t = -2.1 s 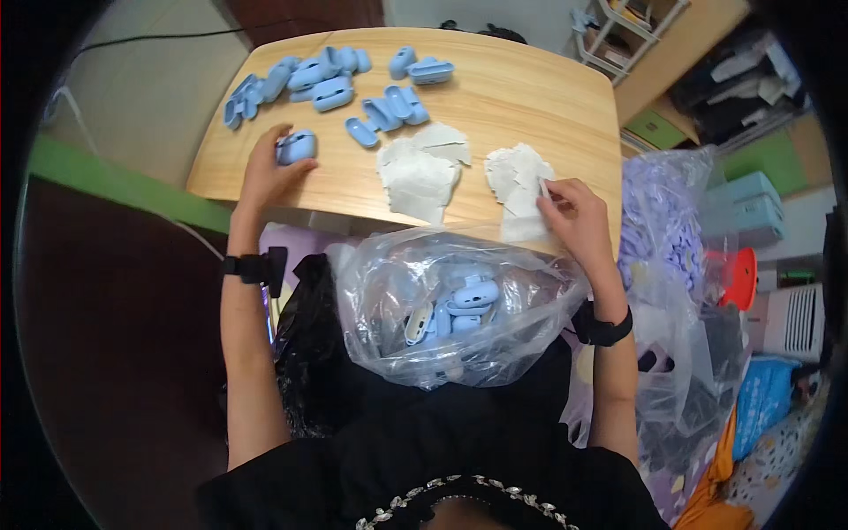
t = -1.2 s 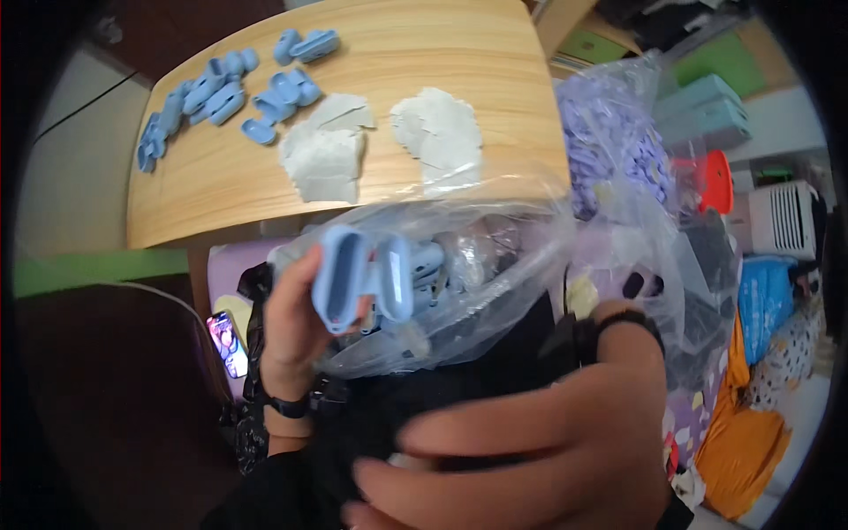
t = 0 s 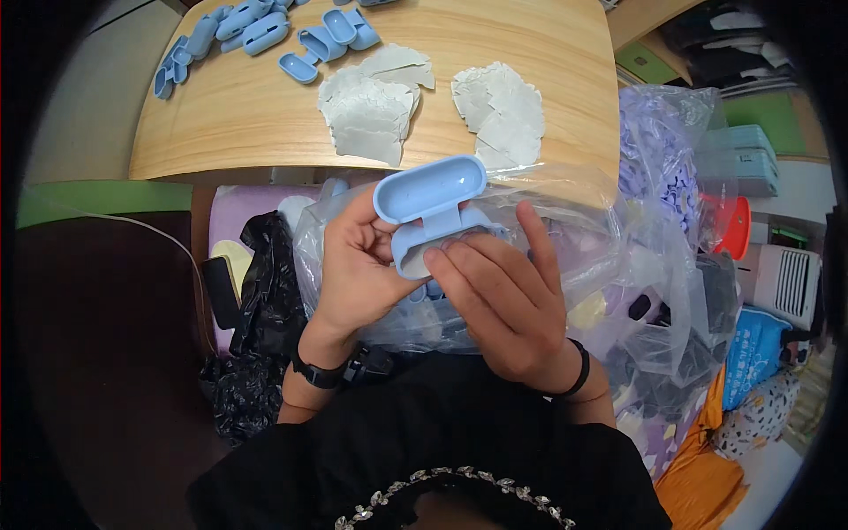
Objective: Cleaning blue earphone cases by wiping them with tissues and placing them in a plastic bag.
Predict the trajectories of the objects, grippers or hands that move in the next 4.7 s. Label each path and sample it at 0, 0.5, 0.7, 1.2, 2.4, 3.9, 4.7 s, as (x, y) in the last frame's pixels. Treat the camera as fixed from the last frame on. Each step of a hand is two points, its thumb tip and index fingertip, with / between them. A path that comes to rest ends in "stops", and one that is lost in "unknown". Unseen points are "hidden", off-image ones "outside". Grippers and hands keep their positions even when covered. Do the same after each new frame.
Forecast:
light blue earphone case: (435, 216) (420, 226) (390, 232) (369, 259) (393, 252) hidden hidden
light blue earphone case: (313, 53) (313, 53) (313, 53) (313, 53) (313, 53) (313, 53) (398, 159)
white paper piece: hidden hidden hidden (347, 131) (387, 276) hidden hidden
white paper piece: hidden hidden hidden hidden hidden (506, 146) (456, 186)
left hand: (452, 260)/(432, 178) (417, 273)/(407, 214) (374, 259)/(390, 211) (339, 221)/(379, 218) (396, 210)/(437, 221) (320, 32)/(308, 19) (433, 218)/(414, 146)
right hand: (459, 290)/(439, 256) (455, 295)/(437, 271) (541, 168)/(547, 144) (369, 151)/(370, 133) (420, 298)/(399, 270) (517, 158)/(519, 143) (516, 225)/(491, 195)

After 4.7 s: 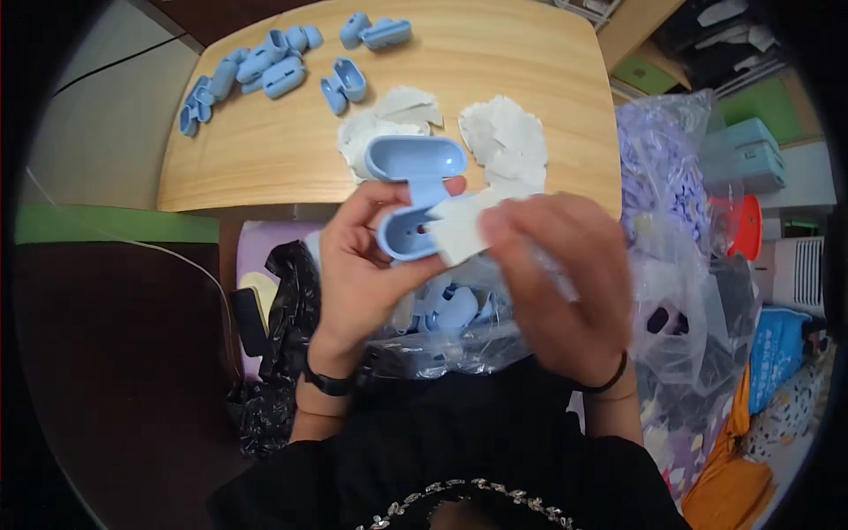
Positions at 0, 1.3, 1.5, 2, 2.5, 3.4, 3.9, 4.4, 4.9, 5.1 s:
light blue earphone case: (416, 199) (454, 288) hidden hidden hidden hidden hidden hidden hidden hidden
light blue earphone case: (344, 85) (344, 85) (344, 85) (352, 89) (313, 99) (444, 247) (444, 239) (455, 271) hidden hidden
white paper piece: hidden hidden hidden (508, 171) (533, 155) (481, 257) (445, 275) hidden hidden hidden
left hand: (449, 251)/(430, 187) (403, 323)/(414, 257) (402, 342)/(420, 275) (356, 71)/(351, 59) (298, 88)/(301, 97) (452, 309)/(434, 245) (445, 290)/(425, 244) (430, 312)/(426, 272) (308, 82)/(277, 70) (306, 84)/(273, 69)
right hand: (522, 253)/(496, 229) (456, 333)/(441, 318) (457, 319)/(446, 305) (517, 188)/(520, 170) (544, 164)/(546, 158) (511, 293)/(504, 273) (473, 302)/(455, 277) (475, 315)/(461, 296) (524, 160)/(536, 142) (520, 163)/(532, 147)

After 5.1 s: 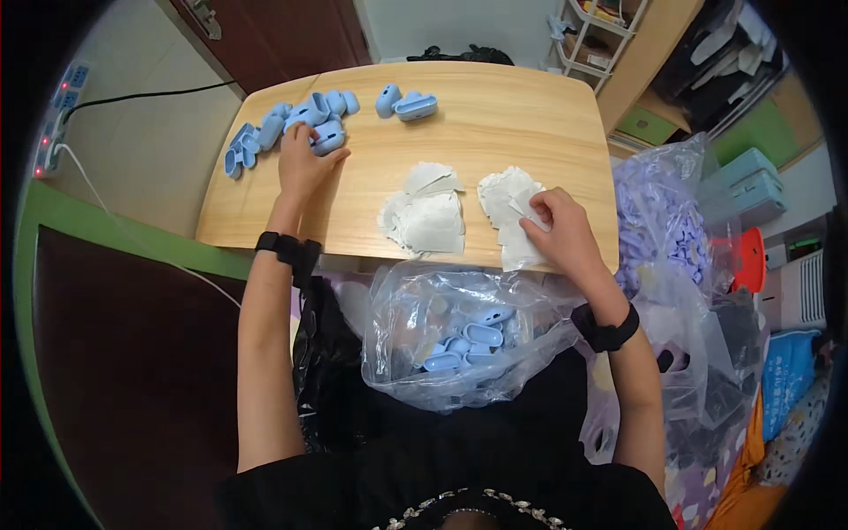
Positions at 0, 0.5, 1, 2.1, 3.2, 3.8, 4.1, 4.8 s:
light blue earphone case: (327, 136) (334, 137) (443, 261) (464, 289) (474, 333) (431, 328) (396, 322) (402, 324)
white paper piece: hidden (526, 204) (544, 204) (469, 319) hidden hidden hidden hidden
white paper piece: hidden hidden hidden (449, 361) (406, 339) (381, 352) (369, 358) (382, 351)
left hand: (343, 143)/(314, 126) (315, 137)/(325, 137) (435, 249)/(489, 250) (454, 272)/(498, 284) (397, 270)/(417, 275) (430, 310)/(440, 315) (353, 277)/(401, 295) (394, 265)/(426, 299)
right hand: (526, 219)/(536, 205) (535, 209)/(538, 202) (557, 199)/(558, 195) (500, 336)/(480, 320) (491, 367)/(469, 351) (457, 343)/(451, 327) (438, 234)/(436, 214) (458, 261)/(447, 249)

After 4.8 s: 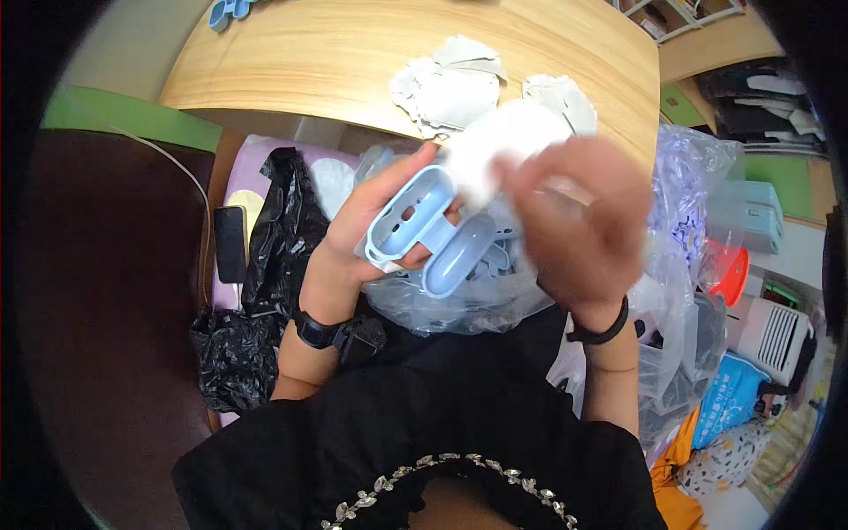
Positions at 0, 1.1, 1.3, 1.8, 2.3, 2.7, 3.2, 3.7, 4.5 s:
light blue earphone case: (427, 227) (449, 236) (442, 232) (444, 243) hidden hidden hidden hidden hidden
light blue earphone case: outside outside outside outside outside outside (427, 20) (518, 195) (519, 220)
white paper piece: (375, 257) (404, 259) (405, 261) (406, 264) (444, 185) (585, 194) (586, 151) (669, 193) (531, 248)
white paper piece: (501, 146) (453, 240) (445, 235) (459, 242) hidden hidden hidden hidden hidden
left hand: (414, 145)/(451, 198) (467, 170)/(482, 195) (451, 162)/(474, 192) (449, 179)/(450, 210) (407, 86)/(458, 108) outside (393, 10)/(447, 2) (486, 162)/(541, 142) (516, 185)/(550, 189)
right hand: (515, 159)/(508, 139) (475, 276)/(442, 253) (482, 276)/(437, 253) (486, 293)/(452, 261) (463, 216)/(462, 188) (601, 182)/(599, 172) (606, 168)/(599, 155) (662, 206)/(682, 195) (536, 285)/(532, 268)

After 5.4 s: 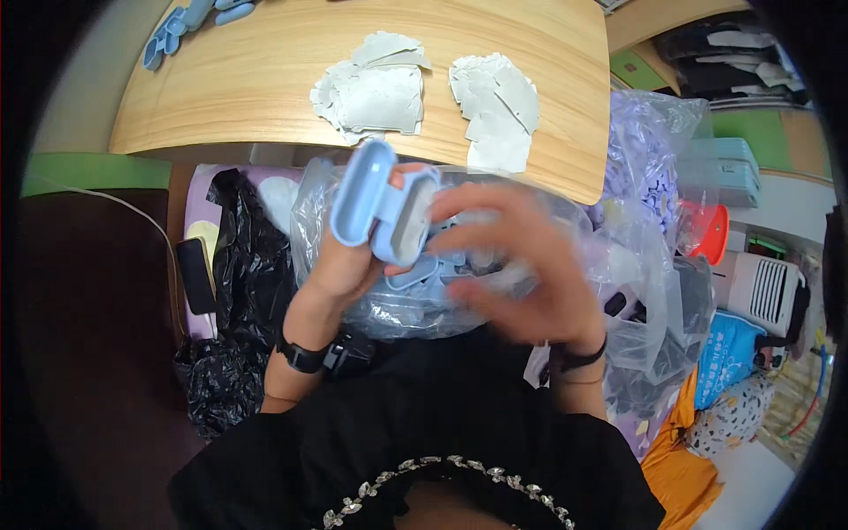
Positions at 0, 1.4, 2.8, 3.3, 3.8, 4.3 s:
light blue earphone case: (387, 204) (344, 206) hidden hidden hidden hidden
light blue earphone case: outside outside outside outside (419, 171) (403, 194)
white paper piece: hidden hidden hidden (501, 101) (425, 209) (388, 245)
left hand: (375, 197)/(421, 179) (379, 239)/(376, 174) (343, 8)/outside (313, 4)/(325, 19) (446, 231)/(376, 167) (429, 238)/(373, 176)
right hand: (459, 273)/(439, 242) (417, 247)/(389, 223) (475, 265)/(451, 235) (510, 115)/(515, 101) (456, 251)/(438, 231) (431, 257)/(406, 233)

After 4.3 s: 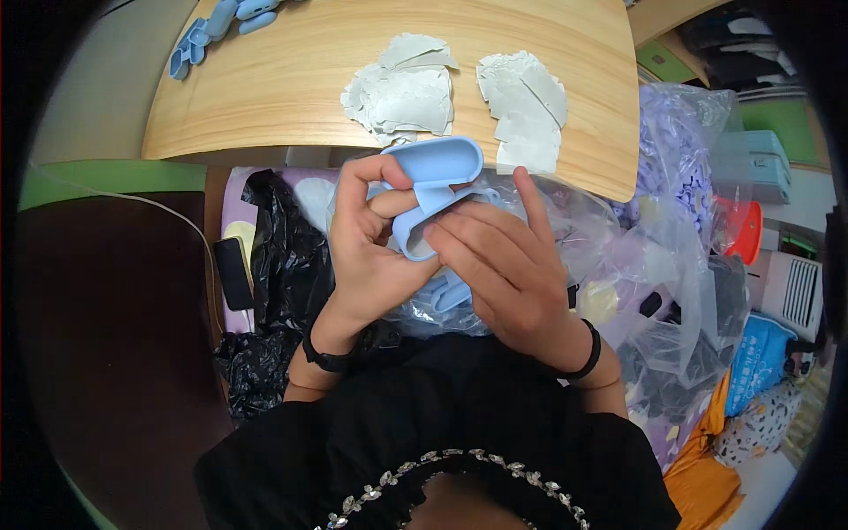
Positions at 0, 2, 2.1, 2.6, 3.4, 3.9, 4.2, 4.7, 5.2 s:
light blue earphone case: (431, 195) (415, 206) (417, 206) hidden hidden hidden hidden hidden hidden
light blue earphone case: (258, 5) (258, 5) (258, 5) (258, 5) outside (366, 233) (426, 226) (409, 212) (389, 210)
white paper piece: hidden hidden hidden hidden (547, 102) (486, 185) (559, 213) (440, 245) (402, 242)
left hand: (462, 236)/(406, 176) (403, 181)/(446, 190) (407, 184)/(446, 193) (350, 309)/(367, 233) (286, 0)/outside (345, 160)/(443, 223) (420, 207)/(469, 232) (394, 187)/(463, 182) (361, 179)/(416, 158)
right hand: (464, 255)/(439, 231) (442, 247)/(424, 223) (445, 249)/(427, 226) (435, 293)/(418, 260) (567, 112)/(568, 106) (567, 194)/(563, 165) (554, 231)/(559, 210) (477, 276)/(443, 254) (436, 278)/(405, 256)

